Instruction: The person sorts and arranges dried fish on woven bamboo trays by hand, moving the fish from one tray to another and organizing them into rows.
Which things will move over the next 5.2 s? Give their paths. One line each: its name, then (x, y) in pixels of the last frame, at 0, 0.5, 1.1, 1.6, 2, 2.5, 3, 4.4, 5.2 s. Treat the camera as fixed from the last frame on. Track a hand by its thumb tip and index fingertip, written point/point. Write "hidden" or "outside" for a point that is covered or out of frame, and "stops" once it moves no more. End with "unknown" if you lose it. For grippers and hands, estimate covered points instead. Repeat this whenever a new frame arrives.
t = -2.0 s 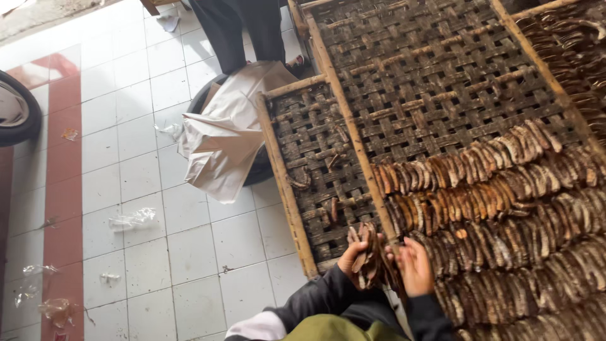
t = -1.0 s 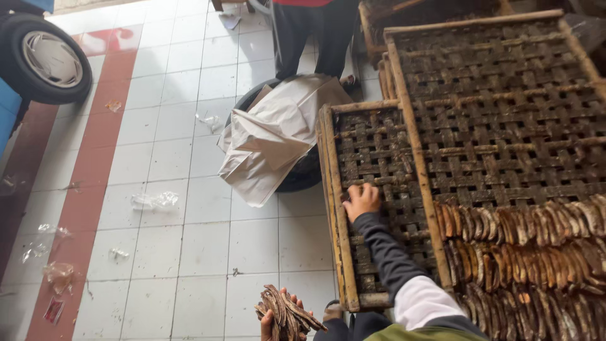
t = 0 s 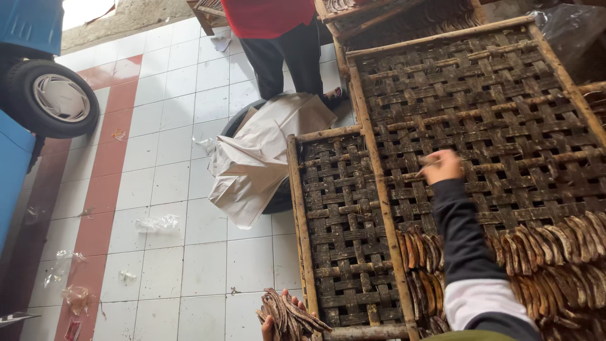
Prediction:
bunch of dried fish: (289, 316) (321, 308) outside outside outside hidden outside outside outside
few loose dried fish scraps: (428, 164) outside stops
left hand: (268, 312)/(283, 292) (298, 306)/(315, 285) outside outside outside unknown
right hand: (426, 170)/(431, 158) (542, 269)/(567, 266) outside outside unknown

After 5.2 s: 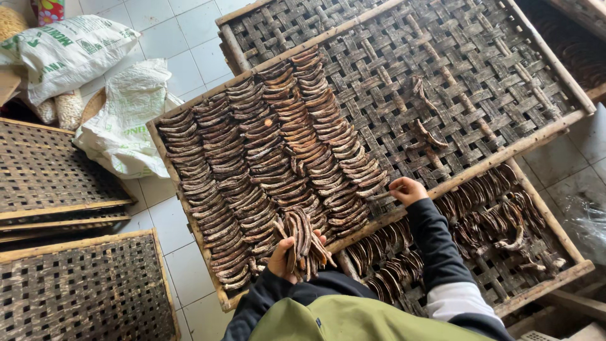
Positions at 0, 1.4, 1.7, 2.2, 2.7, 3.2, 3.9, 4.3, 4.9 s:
bunch of dried fish: (304, 243) (309, 239) (307, 245) (308, 246) (307, 248) (308, 250) (310, 245) (314, 252) (313, 254)
dried fish strip: hidden hidden (362, 208) (378, 198) (383, 195) stops
dried fish strip: hidden hidden hidden hidden (356, 200) (382, 203) stops
left hand: (292, 238)/(315, 231) (299, 235)/(325, 225) (299, 241)/(322, 231) (301, 245)/(324, 238) (306, 244)/(319, 228) (306, 247)/(319, 236) (312, 244)/(326, 238) (309, 249)/(326, 232) (309, 250)/(321, 226)
right hand: (389, 192)/(390, 186) (334, 248)/(333, 228) (377, 211)/(371, 207) (385, 200)/(381, 191) (353, 210)/(354, 207) (381, 208)/(383, 203) (329, 250)/(325, 231) (385, 208)/(381, 204) (388, 211)/(389, 208)

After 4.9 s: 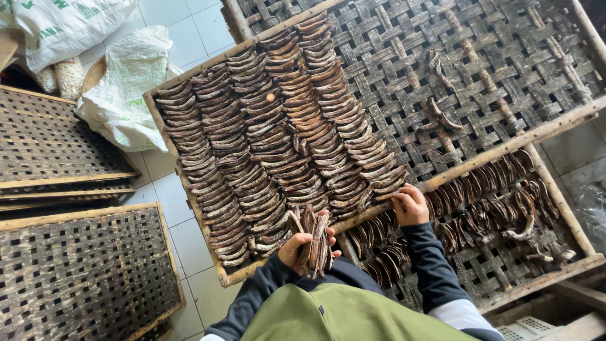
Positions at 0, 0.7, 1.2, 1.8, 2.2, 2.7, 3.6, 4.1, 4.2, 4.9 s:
bunch of dried fish: (314, 242) (308, 240) (306, 238) (289, 228) (279, 195) (285, 161) (291, 158) (292, 124) (294, 122) (285, 144)
dried fish strip: (367, 199) (371, 190) (383, 199) (383, 199) hidden hidden hidden hidden hidden hidden
dried fish strip: hidden hidden (381, 175) (364, 136) (348, 40) (330, 6) outside stops
left hand: (310, 237)/(324, 212) (304, 236)/(319, 211) (301, 234)/(315, 210) (282, 223)/(301, 216) (281, 190)/(294, 183) (278, 156)/(287, 147) (283, 148)/(294, 140) (290, 118)/(299, 114) (290, 119)/(297, 112) (279, 138)/(283, 126)
right hand: (396, 197)/(397, 193) (376, 190)/(376, 183) (400, 178)/(404, 171) (361, 147)/(363, 127) (360, 50)/(358, 45) (344, 18)/(342, 14) (334, 25)/(340, 22) (295, 112)/(293, 104) (301, 100)/(301, 97) (353, 39)/(349, 38)

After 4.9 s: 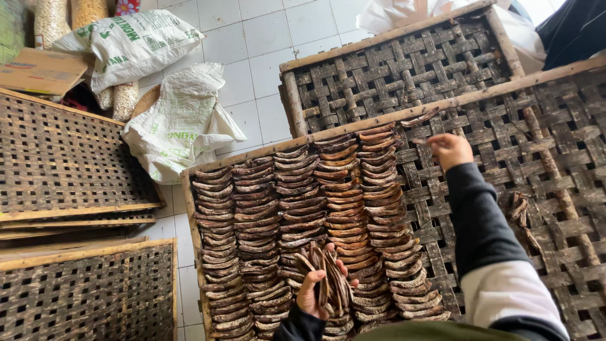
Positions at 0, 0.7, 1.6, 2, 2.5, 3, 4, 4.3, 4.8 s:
dried fish strip: (423, 142) (423, 126) stops
dried fish strip: hidden hidden (452, 129) (428, 131) stops
dried fish strip: hidden hidden hidden hidden hidden (349, 248) (425, 142) (426, 137) (426, 143)
left hand: (324, 272)/(331, 245) (330, 272)/(337, 245) (324, 267)/(326, 244) (322, 269)/(324, 246) (328, 265)/(331, 239) (327, 267)/(331, 241) (318, 277)/(319, 252) (320, 278)/(322, 254) (323, 277)/(328, 248)
right hand: (433, 145)/(428, 141) (425, 129)/(445, 123) (437, 136)/(443, 136) (415, 142)/(418, 137) (343, 264)/(341, 243) (351, 260)/(351, 251) (435, 139)/(433, 143) (425, 142)/(426, 139) (351, 266)/(350, 255)

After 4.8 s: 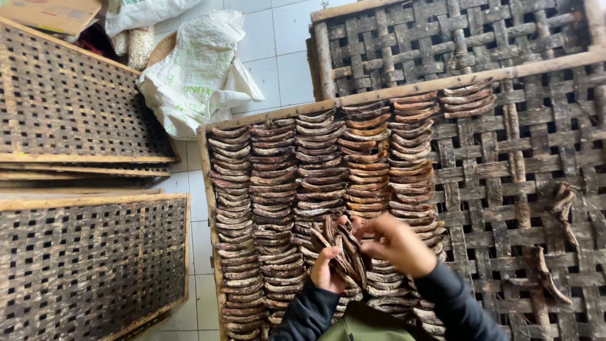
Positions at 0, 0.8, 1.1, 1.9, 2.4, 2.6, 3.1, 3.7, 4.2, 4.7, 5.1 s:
bunch of dried fish: (344, 251) (337, 250) (333, 254) (331, 257) (336, 257) (338, 254) (349, 259) (340, 257) (335, 259) (335, 261) (343, 258)
dried fish strip: hidden (454, 123) (472, 127) (463, 130) (458, 127) stops
dried fish strip: hidden hidden hidden hidden hidden hidden hidden (405, 222) (449, 175) (450, 146) (456, 137)
left hand: (339, 249)/(345, 221) (330, 245)/(343, 219) (327, 249)/(339, 223) (325, 251)/(338, 225) (329, 249)/(342, 223) (331, 248)/(344, 222) (349, 258)/(359, 226) (341, 259)/(353, 230) (337, 261)/(347, 231) (338, 262)/(347, 231) (342, 255)/(352, 225)
right hand: (367, 241)/(367, 230) (460, 126)/(460, 124) (451, 129)/(457, 123) (468, 132)/(482, 130) (455, 127)/(472, 132) (438, 137)/(447, 139) (365, 261)/(357, 229) (418, 216)/(412, 198) (469, 160)/(463, 154) (472, 150)/(462, 145) (463, 136)/(480, 129)

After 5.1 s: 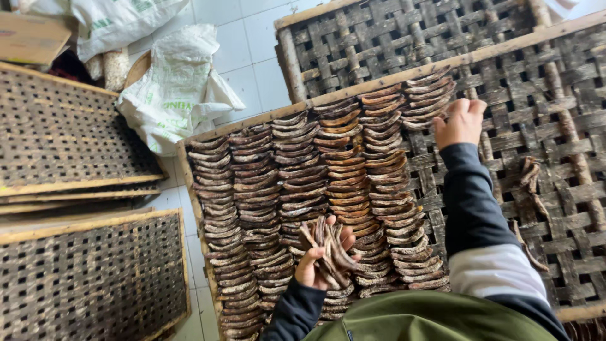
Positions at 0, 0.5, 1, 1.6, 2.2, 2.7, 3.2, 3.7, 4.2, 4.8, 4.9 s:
bunch of dried fish: (329, 253) (336, 247) (325, 247) (334, 243) (340, 248) (326, 248) (319, 249) (324, 249) (331, 246) (330, 254) (326, 250)
dried fish strip: hidden (347, 239) (418, 142) (422, 134) stops
dried fish strip: hidden hidden hidden hidden (353, 232) (409, 190) (419, 152) (424, 139) stops
dried fish strip: hidden hidden hidden hidden hidden hidden hidden hidden hidden (370, 227) (394, 195)
left hand: (327, 250)/(335, 219) (339, 246)/(344, 219) (327, 241)/(328, 230) (333, 247)/(341, 215) (346, 251)/(346, 220) (328, 248)/(330, 219) (319, 247)/(321, 220) (326, 247)/(327, 221) (331, 251)/(339, 216) (333, 253)/(339, 223) (327, 249)/(331, 218)
right hand: (432, 123)/(447, 114) (354, 240)/(354, 228) (428, 144)/(430, 138) (365, 203)/(368, 185) (359, 242)/(361, 222) (407, 197)/(401, 183) (435, 155)/(439, 139) (436, 139)/(443, 126) (353, 257)/(350, 230) (377, 225)/(373, 219) (401, 206)/(399, 198)

